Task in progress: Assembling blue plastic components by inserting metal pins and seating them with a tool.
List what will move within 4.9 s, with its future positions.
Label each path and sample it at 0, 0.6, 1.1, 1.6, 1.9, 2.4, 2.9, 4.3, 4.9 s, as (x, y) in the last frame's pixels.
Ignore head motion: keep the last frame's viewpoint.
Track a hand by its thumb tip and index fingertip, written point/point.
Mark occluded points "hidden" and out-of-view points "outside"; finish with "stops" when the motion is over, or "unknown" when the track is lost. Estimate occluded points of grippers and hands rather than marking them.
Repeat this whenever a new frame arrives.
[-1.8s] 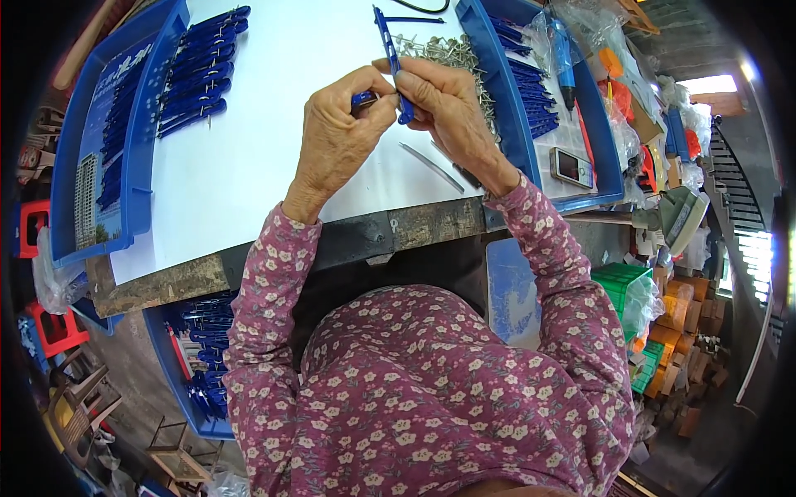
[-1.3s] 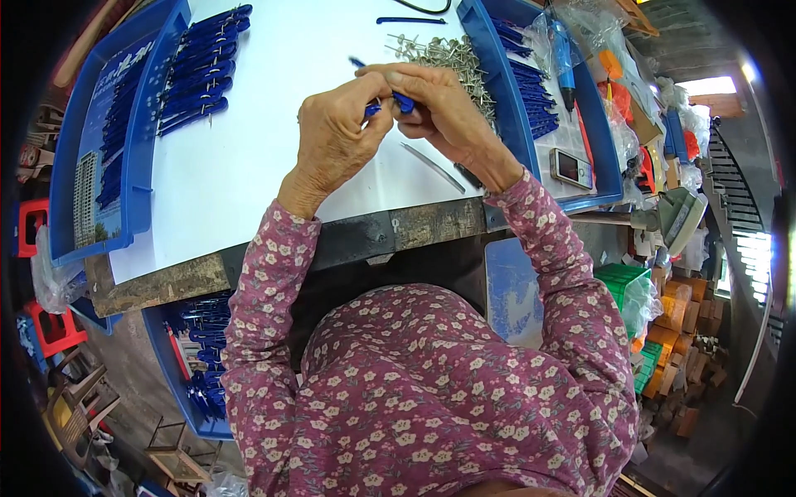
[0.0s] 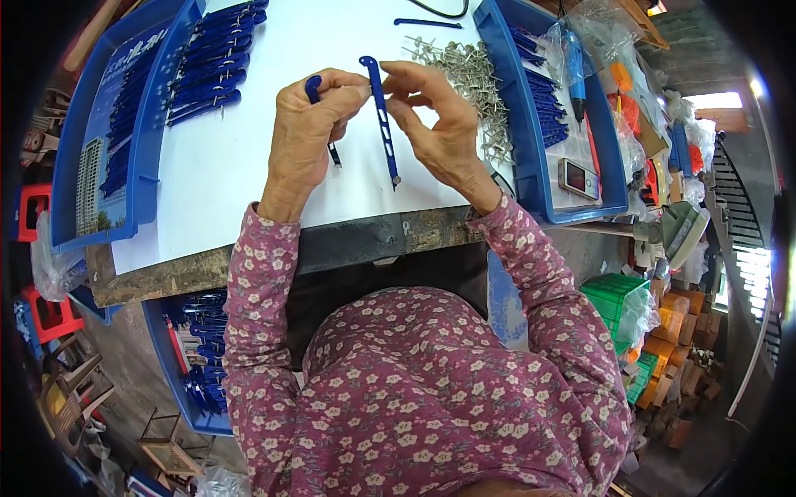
blue plastic leg with metal pin: (323, 121) (344, 116) (366, 95) (384, 101) (371, 91) (333, 102) (325, 112) (342, 103) (353, 106)
blue slotted plastic leg: (383, 121) (419, 135) (448, 83) (395, 76) (397, 81) (401, 76) (382, 109) (415, 98) (401, 78)
left hand: (361, 90)/(368, 89) (391, 92)/(396, 99) (405, 99)/(400, 103) (405, 97)/(400, 96) (397, 89)/(390, 91) (383, 87)/(382, 86) (367, 82)/(366, 84) (374, 100)/(369, 105) (392, 119)/(388, 120)
right hand: (387, 104)/(383, 69) (418, 96)/(407, 76) (420, 105)/(413, 89) (414, 74)/(405, 97) (410, 62)/(386, 75) (397, 95)/(380, 78) (381, 85)/(367, 91) (427, 98)/(393, 125) (394, 79)/(389, 96)

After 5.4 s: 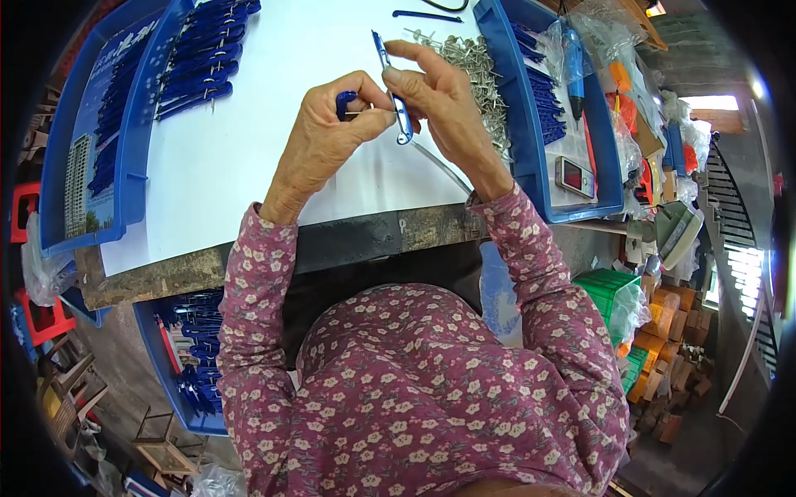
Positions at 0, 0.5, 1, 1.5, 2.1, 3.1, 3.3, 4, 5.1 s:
blue plastic leg with metal pin: (345, 103) (333, 131) (330, 134) (310, 93) (327, 78) (355, 83) (366, 96) (340, 79) (346, 90)
blue slotted plastic leg: (393, 87) (377, 92) (372, 103) (367, 88) (385, 101) (446, 93) (427, 69) (405, 86) (422, 115)
left hand: (391, 117)/(388, 120) (360, 97)/(357, 101) (350, 90)/(349, 94) (353, 86)/(353, 90) (370, 72)/(370, 81) (382, 91)/(375, 100) (402, 111)/(394, 118) (395, 90)/(387, 91) (394, 100)/(387, 103)
right hand: (395, 71)/(379, 69) (381, 123)/(377, 107) (371, 102)/(355, 115) (364, 94)/(354, 109) (384, 90)/(362, 96) (438, 93)/(407, 76) (428, 61)/(411, 78) (416, 77)/(390, 104) (482, 85)/(403, 138)

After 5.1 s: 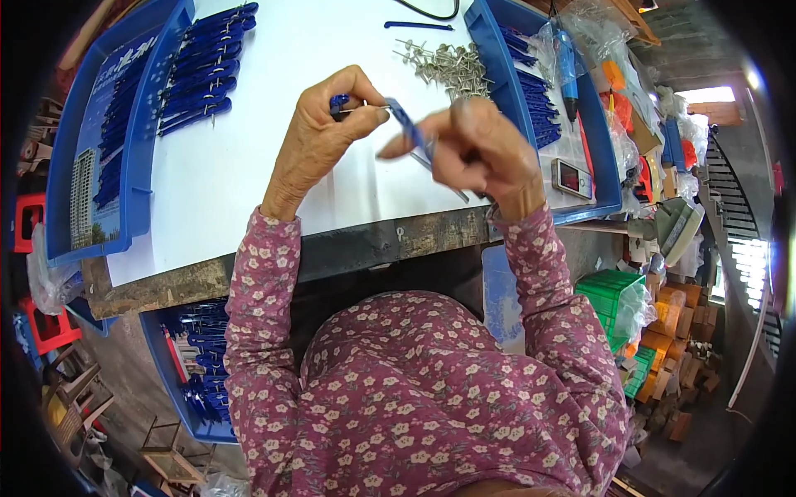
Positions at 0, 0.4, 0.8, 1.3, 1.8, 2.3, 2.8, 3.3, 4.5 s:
blue plastic leg with metal pin: (338, 106) (352, 113) (353, 114) (314, 116) (352, 146) (371, 137) (389, 161) (339, 183) (331, 213)
blue slotted plastic leg: (408, 127) (411, 111) (421, 78) (369, 107) (379, 133) (411, 137) (398, 166) (386, 195) (354, 242)
left hand: (384, 114)/(378, 116) (396, 120)/(389, 121) (393, 123)/(387, 125) (350, 99)/(345, 97) (342, 98)/(353, 100) (372, 126)/(390, 91) (397, 153)/(403, 116) (343, 184)/(352, 140) (342, 267)/(323, 252)
right hand: (462, 95)/(393, 150) (417, 103)/(386, 124) (470, 70)/(398, 89) (389, 146)/(378, 157) (370, 138)/(366, 142) (410, 129)/(394, 133) (406, 152)/(385, 146) (392, 180)/(377, 185) (373, 246)/(368, 215)

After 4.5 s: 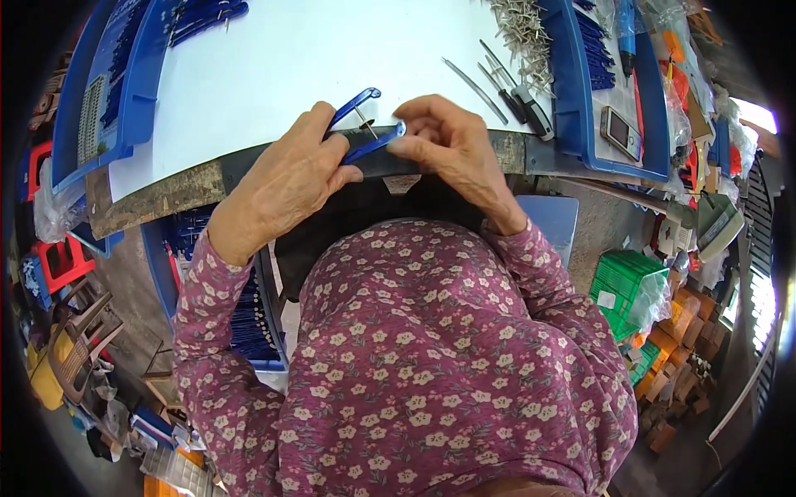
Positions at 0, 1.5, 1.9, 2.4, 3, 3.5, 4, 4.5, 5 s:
blue plastic leg with metal pin: (346, 112) (325, 139) (325, 138) (343, 136) (234, 163) (280, 151) (336, 144) (333, 148) (264, 167)
blue slotted plastic leg: (369, 147) (339, 174) (339, 174) (356, 169) (243, 189) (294, 180) (342, 173) (339, 175) (271, 191)
left hand: (353, 175)/(334, 156) (289, 185)/(291, 165) (288, 176)/(291, 162) (297, 175)/(302, 166) (205, 200)/(210, 186) (241, 185)/(243, 172) (286, 180)/(292, 163) (286, 187)/(291, 171) (230, 203)/(230, 190)
right hand: (390, 151)/(390, 118) (388, 179)/(368, 118) (383, 185)/(368, 118) (396, 180)/(386, 115) (291, 192)/(273, 139) (327, 192)/(315, 137) (377, 189)/(370, 134) (369, 190)/(364, 137) (315, 196)/(304, 150)

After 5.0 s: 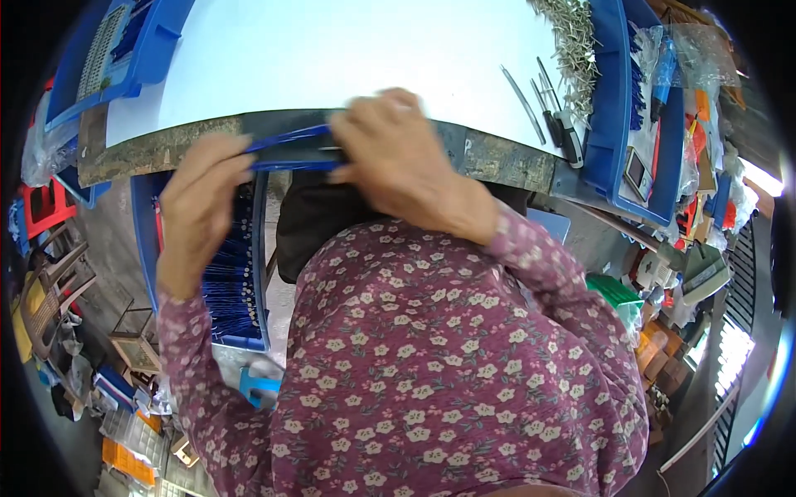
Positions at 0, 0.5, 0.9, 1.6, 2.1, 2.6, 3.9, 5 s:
blue plastic leg with metal pin: (291, 137) (238, 137) (360, 130) (323, 131) (389, 130) (293, 140) (241, 140) (444, 8)
blue slotted plastic leg: (295, 165) (243, 161) (360, 156) (326, 155) (390, 151) (297, 158) (244, 152) (460, 14)
left hand: (242, 172)/(246, 157) (197, 174)/(205, 158) (297, 155)/(307, 139) (263, 161)/(273, 145) (335, 151)/(341, 138) (243, 170)/(249, 153) (209, 168)/(216, 140) (453, 54)/(444, 43)
right hand: (342, 179)/(342, 126) (291, 162)/(298, 137) (403, 169)/(403, 126) (374, 157)/(366, 131) (433, 161)/(432, 128) (351, 156)/(350, 133) (291, 147)/(283, 125) (479, 9)/outside

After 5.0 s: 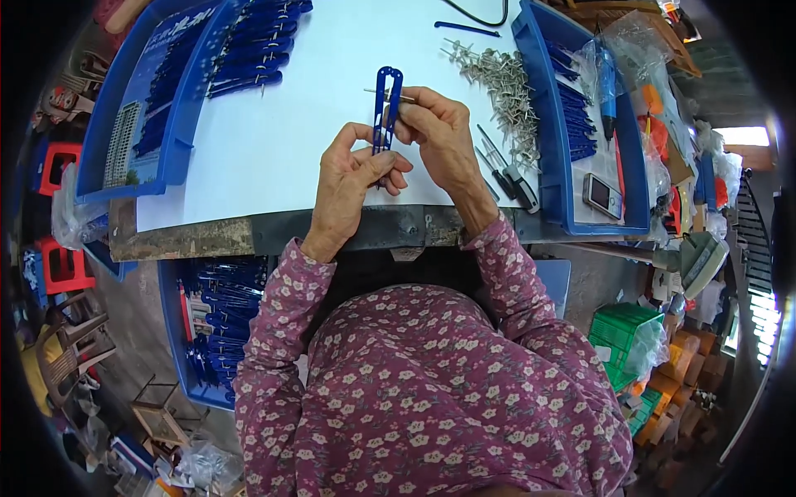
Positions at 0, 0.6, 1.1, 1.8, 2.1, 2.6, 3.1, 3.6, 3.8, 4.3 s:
blue plastic leg with metal pin: (379, 114) (380, 118) (385, 136) (287, 235) (278, 231) (320, 225) (277, 232) (367, 220) (367, 213) (359, 207)
blue slotted plastic leg: (392, 116) (393, 119) (397, 139) (292, 246) (280, 241) (321, 237) (279, 245) (367, 234) (371, 224) (369, 213)
left hand: (392, 151)/(386, 143) (391, 154)/(397, 150) (386, 172)/(393, 168) (270, 254)/(273, 236) (253, 253)/(252, 231) (287, 243)/(293, 223) (251, 257)/(254, 239) (329, 241)/(338, 222) (335, 246)/(340, 224) (354, 251)/(348, 216)
right hand: (405, 107)/(386, 100) (387, 114)/(383, 99) (403, 118)/(395, 102) (326, 239)/(313, 217) (319, 240)/(308, 219) (365, 239)/(355, 219) (322, 246)/(318, 232) (395, 235)/(399, 208) (392, 221)/(400, 187) (387, 187)/(393, 146)

